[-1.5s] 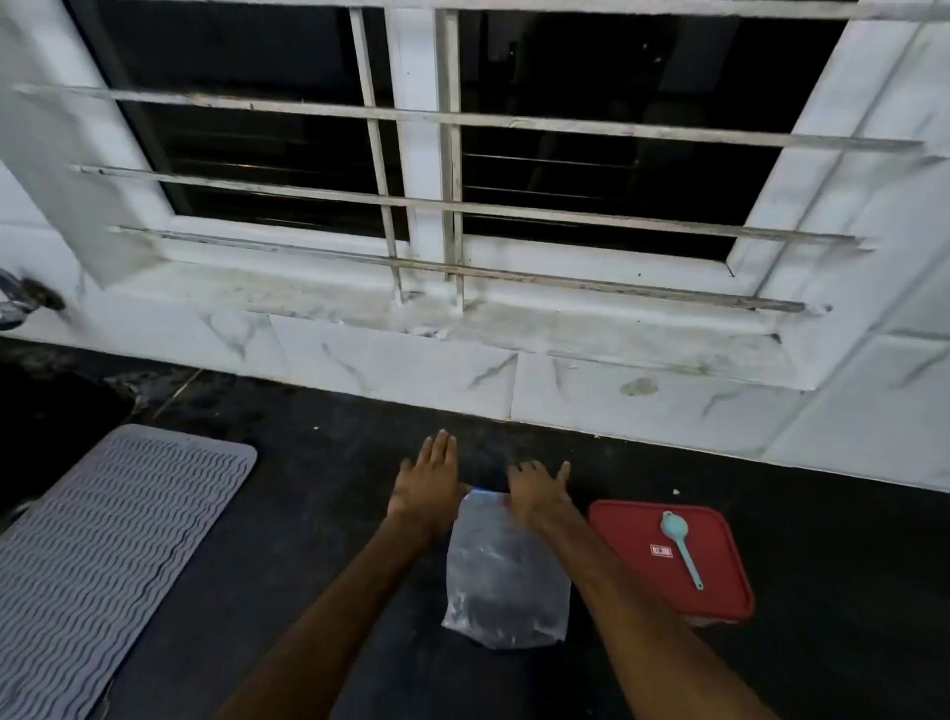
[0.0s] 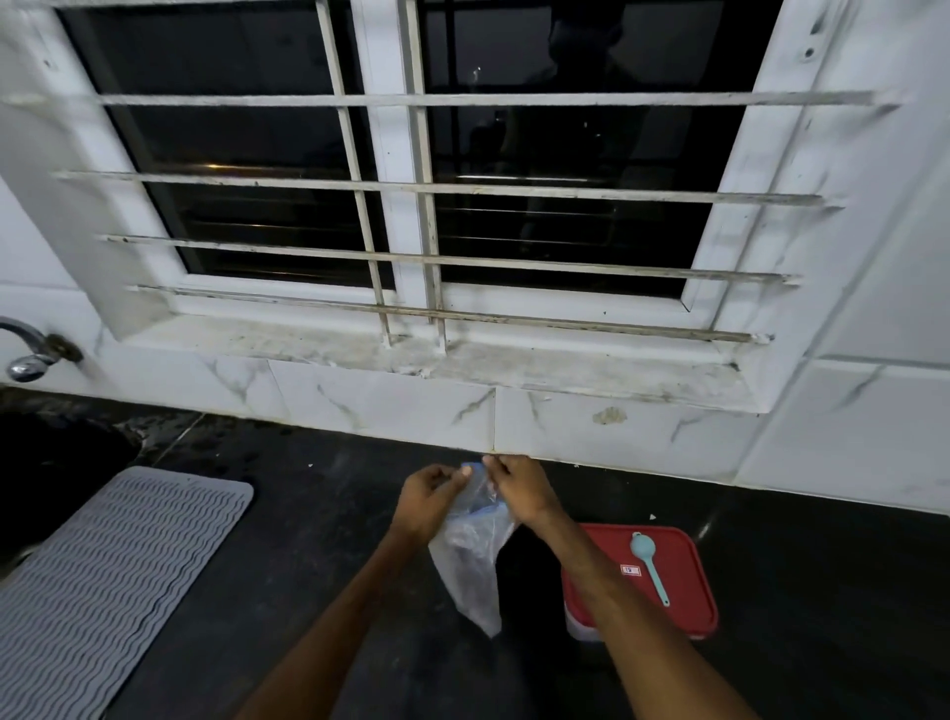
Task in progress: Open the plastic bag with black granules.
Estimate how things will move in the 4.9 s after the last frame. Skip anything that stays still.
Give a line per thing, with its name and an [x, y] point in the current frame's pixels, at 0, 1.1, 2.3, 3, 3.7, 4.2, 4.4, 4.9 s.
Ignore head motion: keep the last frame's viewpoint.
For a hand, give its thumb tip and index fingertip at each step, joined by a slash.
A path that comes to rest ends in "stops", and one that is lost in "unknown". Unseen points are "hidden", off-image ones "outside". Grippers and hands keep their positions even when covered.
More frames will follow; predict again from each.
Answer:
clear zip bag with blue seal and black granules: [473, 546] [504, 558] [474, 535] [483, 539] [490, 531] [482, 528] [484, 536] [473, 531]
left hand: [467, 470]/[464, 487] [514, 516]/[500, 509] [454, 495]/[461, 502] [475, 529]/[463, 505] [483, 519]/[462, 503] [470, 512]/[467, 525] [486, 544]/[465, 518] [452, 505]/[461, 506]
right hand: [485, 459]/[486, 486] [496, 502]/[489, 509] [468, 498]/[475, 478] [497, 503]/[487, 517] [505, 493]/[512, 499] [483, 508]/[500, 500] [490, 511]/[502, 525] [480, 509]/[494, 515]

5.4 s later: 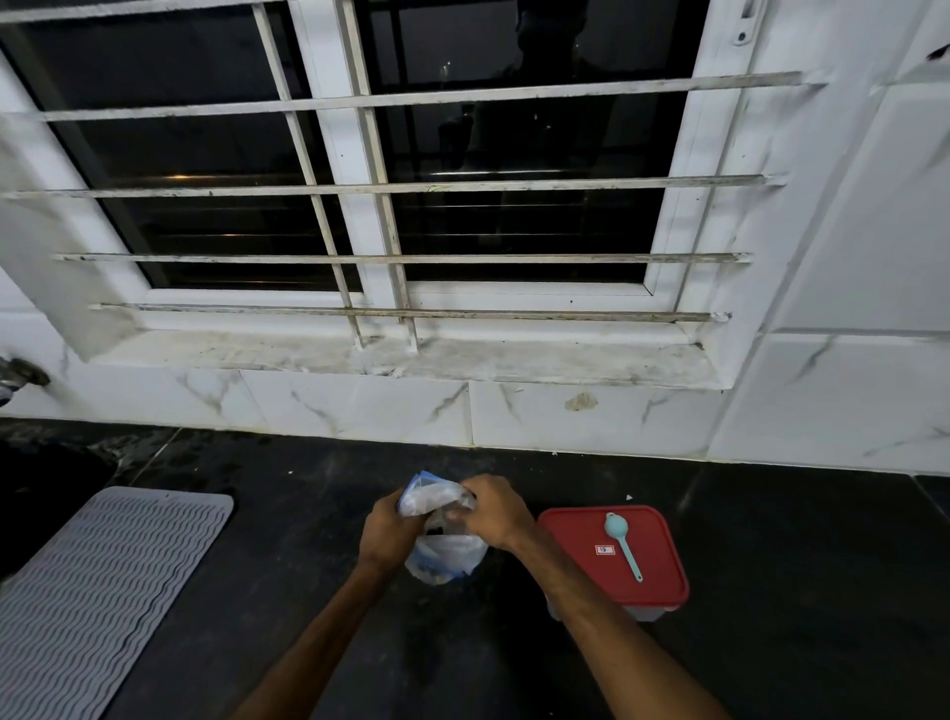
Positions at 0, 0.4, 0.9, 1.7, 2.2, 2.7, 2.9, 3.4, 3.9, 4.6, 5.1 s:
clear zip bag with blue seal and black granules: [441, 530] [443, 532] [437, 527] [437, 531] [432, 535] [434, 539] [429, 539] [445, 537] [440, 544] [446, 553] [445, 552]
light blue plastic spoon: [622, 542] [622, 542] [622, 542] [622, 542] [622, 542] [622, 542] [622, 542] [622, 542] [622, 542] [622, 542] [657, 532]
left hand: [434, 497]/[432, 499] [437, 529]/[424, 504] [419, 518]/[415, 522] [409, 499]/[427, 507] [418, 508]/[421, 513] [416, 523]/[412, 525] [412, 516]/[414, 522] [426, 527]/[418, 509] [423, 553]/[390, 551] [434, 520]/[408, 483] [591, 570]/[563, 507]
right hand: [443, 517]/[455, 511] [454, 522]/[460, 517] [458, 491]/[454, 495] [454, 510]/[451, 514] [426, 537]/[439, 510] [450, 524]/[451, 519] [445, 545]/[452, 531] [462, 545]/[473, 530] [460, 552]/[464, 550] [461, 514]/[479, 500] [595, 527]/[604, 503]

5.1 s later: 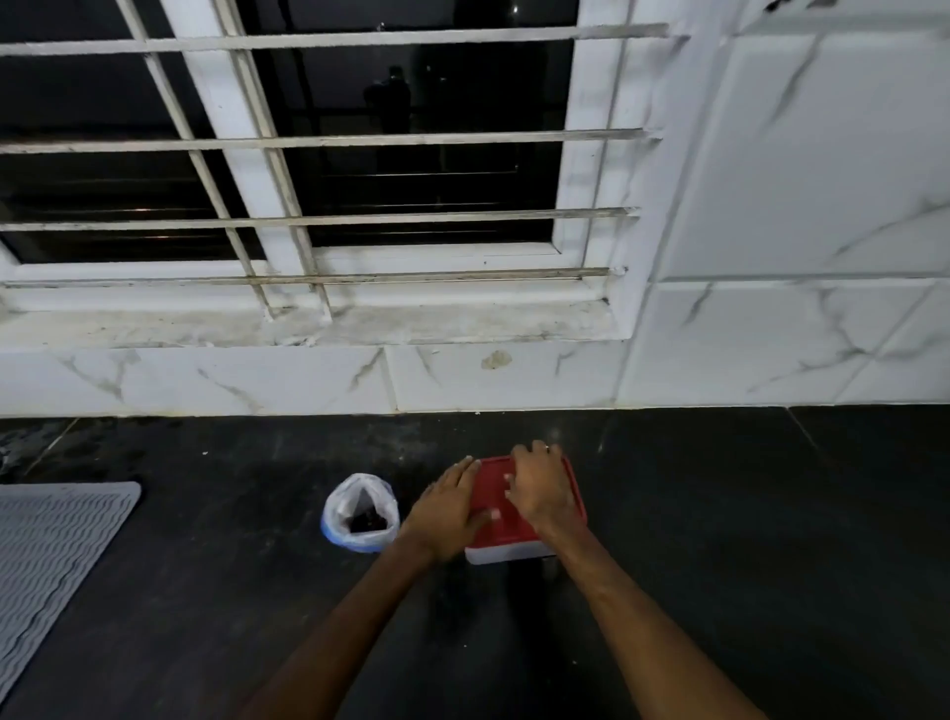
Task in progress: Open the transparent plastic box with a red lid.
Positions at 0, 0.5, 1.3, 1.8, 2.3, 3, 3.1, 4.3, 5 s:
light blue plastic spoon: [562, 471] [593, 460] [629, 515] stops
red plastic box lid: [520, 500] [520, 500] [520, 500] [520, 500] [518, 497] [525, 500] [521, 501] [603, 427] [574, 443]
left hand: [498, 510]/[475, 457] [524, 548]/[495, 477] [527, 565]/[494, 475] [525, 561]/[466, 453] [498, 539]/[456, 451] [503, 545]/[464, 460] [498, 543]/[458, 461] [491, 530]/[467, 452] [521, 535]/[483, 461]
right hand: [505, 472]/[515, 450] [595, 452]/[591, 440] [631, 500]/[635, 501] [510, 505]/[513, 472] [459, 548]/[484, 482] [466, 496]/[502, 502] [461, 509]/[498, 513] [657, 422]/[652, 429] [609, 428]/[616, 418]

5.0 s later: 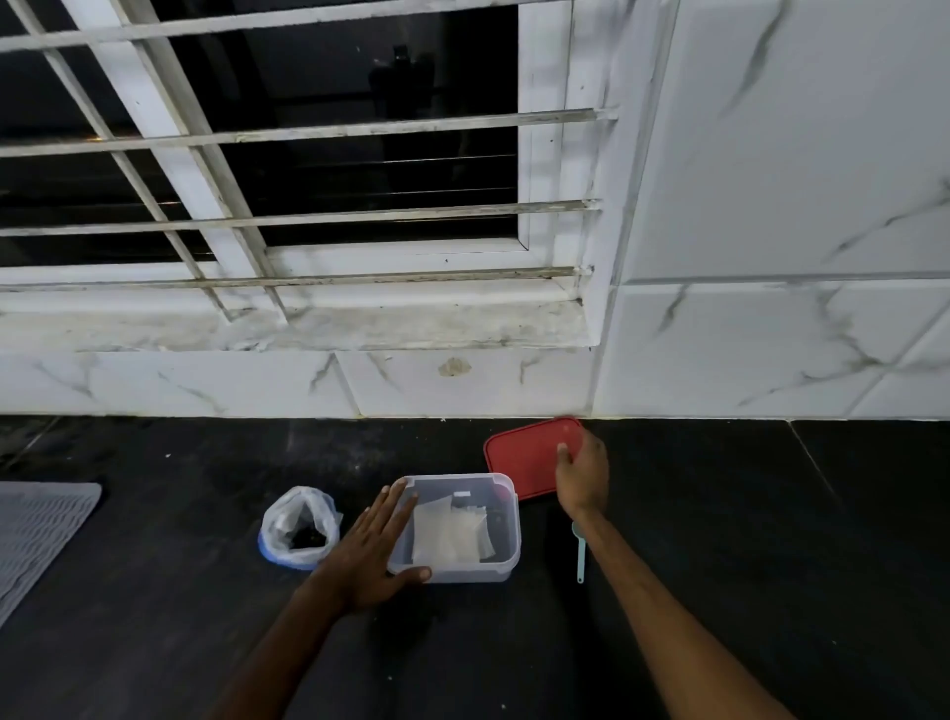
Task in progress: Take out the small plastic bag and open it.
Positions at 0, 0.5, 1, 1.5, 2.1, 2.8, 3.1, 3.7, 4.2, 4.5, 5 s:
small translucent plastic bag: [445, 533] [427, 534] [426, 503] [320, 531] [279, 548] [295, 538] [303, 525] [316, 536] [322, 526] [327, 529] [351, 557]
left hand: [432, 574]/[412, 484] [448, 575]/[400, 481] [422, 536]/[379, 464] [324, 535]/[316, 541] [265, 540]/[265, 553] [276, 521]/[276, 532] [276, 521]/[272, 533] [300, 535]/[304, 530] [320, 539]/[319, 521] [327, 534]/[329, 511] [369, 557]/[346, 539]
right hand: [562, 446]/[574, 434] [435, 549]/[448, 514] [438, 483]/[440, 480] [324, 520]/[318, 518] [272, 525]/[272, 533] [297, 515]/[297, 523] [302, 508]/[309, 500] [315, 514]/[333, 519] [305, 537]/[326, 513] [308, 541]/[326, 510] [333, 518]/[344, 519]

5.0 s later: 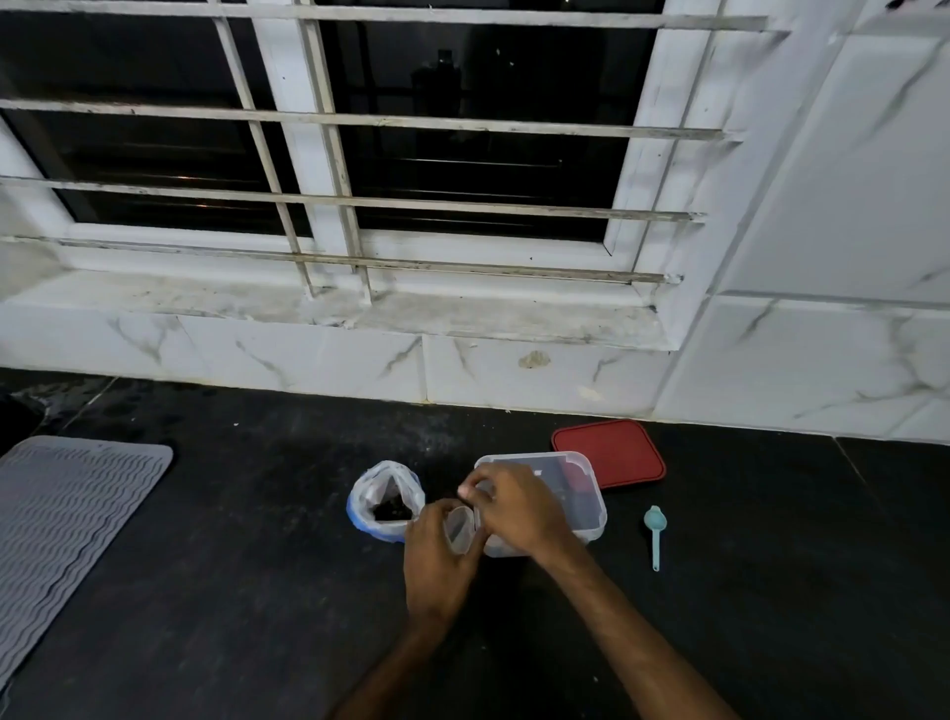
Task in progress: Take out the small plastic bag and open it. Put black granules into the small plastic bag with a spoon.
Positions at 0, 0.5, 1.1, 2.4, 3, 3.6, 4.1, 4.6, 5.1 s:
light blue plastic spoon: [656, 533] [656, 533] [656, 533] [398, 505] [414, 501] [404, 503] [427, 503] [512, 556] [504, 569]
small translucent plastic bag: [462, 528] [489, 567] [487, 574] [487, 574] [487, 574] [487, 574] [487, 574] [489, 578] [493, 578]
left hand: [488, 528]/[464, 510] [532, 575]/[482, 538] [509, 536]/[471, 500] [386, 518]/[362, 519] [388, 503]/[390, 504] [371, 500]/[370, 503] [360, 505]/[344, 484] [507, 594]/[484, 559] [514, 580]/[493, 555]
right hand: [461, 487]/[465, 490] [572, 482]/[572, 476] [645, 529]/[677, 523] [403, 516]/[408, 501] [413, 506]/[418, 517] [402, 518]/[405, 526] [437, 502]/[431, 518] [522, 555]/[520, 570] [518, 573]/[506, 556]

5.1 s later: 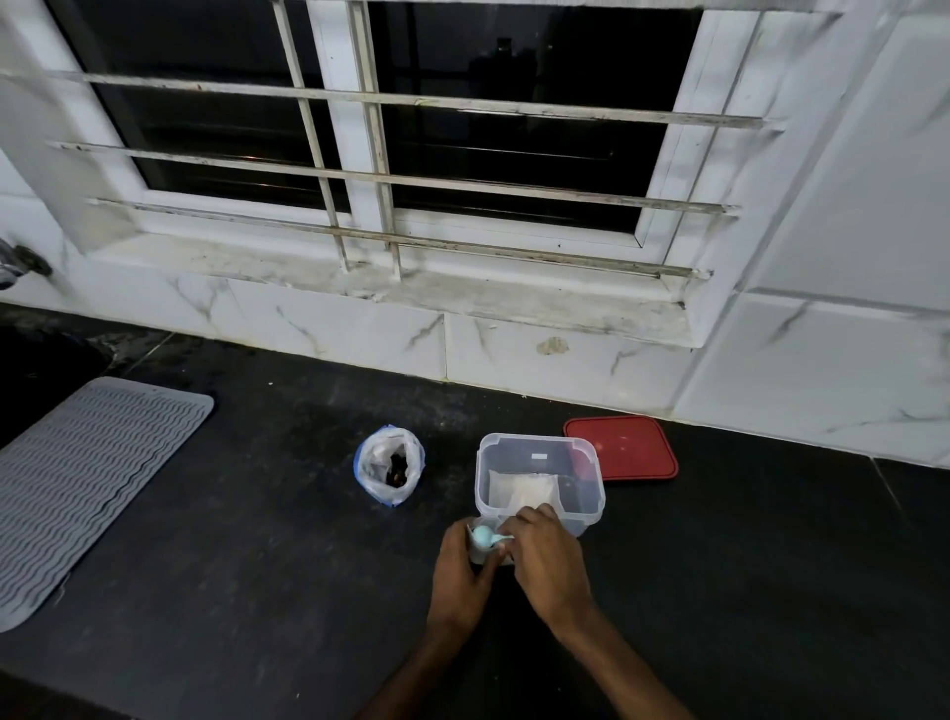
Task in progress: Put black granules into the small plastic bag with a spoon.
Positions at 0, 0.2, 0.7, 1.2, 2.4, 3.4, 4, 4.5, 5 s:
clear zip bag with blue seal and black granules: [389, 465] [389, 465] [389, 465] [389, 465] [399, 467] [396, 472] [403, 485] [393, 485] [393, 485]
light blue plastic spoon: [494, 537] [499, 534] [516, 514] [410, 462] [409, 473] [405, 472] [424, 494] [508, 505] [506, 531]
left hand: [503, 549]/[485, 524] [507, 548]/[489, 525] [516, 558]/[484, 515] [374, 489]/[346, 496] [379, 470]/[389, 470] [369, 470]/[373, 466] [369, 476]/[366, 475] [488, 534]/[459, 496] [503, 565]/[497, 544]
right hand: [506, 542]/[497, 525] [505, 538]/[499, 523] [526, 516]/[521, 524] [410, 457]/[414, 459] [412, 478]/[415, 489] [413, 479]/[402, 492] [435, 490]/[429, 511] [518, 503]/[514, 520] [514, 532]/[512, 527]

